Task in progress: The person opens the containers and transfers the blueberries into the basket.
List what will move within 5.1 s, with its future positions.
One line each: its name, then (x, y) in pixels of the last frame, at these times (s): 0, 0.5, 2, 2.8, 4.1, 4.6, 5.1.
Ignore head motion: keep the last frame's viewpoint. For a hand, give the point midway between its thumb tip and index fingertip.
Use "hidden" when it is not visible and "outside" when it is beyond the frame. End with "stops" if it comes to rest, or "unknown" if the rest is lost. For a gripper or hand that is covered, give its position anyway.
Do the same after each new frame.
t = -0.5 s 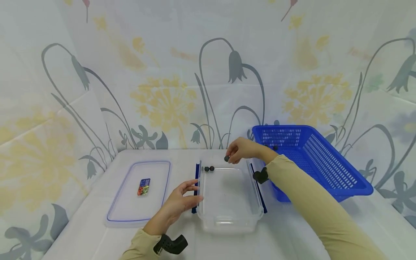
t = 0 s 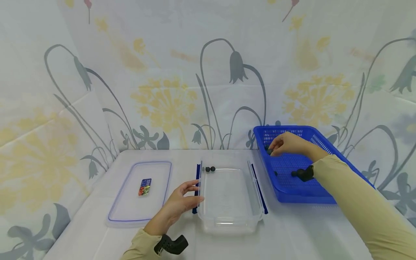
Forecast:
dark blueberry: (270, 151) (294, 157) hidden (280, 151) stops
dark blueberry: (213, 168) (213, 168) (213, 168) (213, 168) (213, 175) (210, 155) (248, 139)
right hand: (271, 153) (296, 159) (241, 149) (210, 162) (215, 175) (214, 158) (249, 141)

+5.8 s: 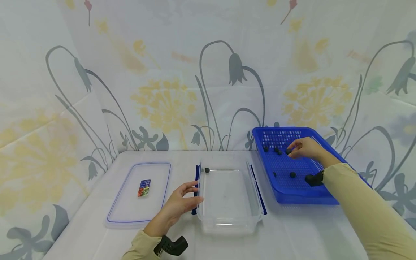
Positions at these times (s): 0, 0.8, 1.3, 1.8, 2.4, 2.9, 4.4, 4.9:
dark blueberry: (288, 152) (269, 161) (269, 161) (269, 161) (269, 161) (269, 161) (269, 161) hidden
dark blueberry: (207, 170) (207, 170) (207, 170) (207, 170) (207, 170) (207, 170) (204, 173) (232, 145)
right hand: (289, 153) (292, 155) (271, 148) (252, 146) (227, 153) (210, 163) (207, 174) (234, 146)

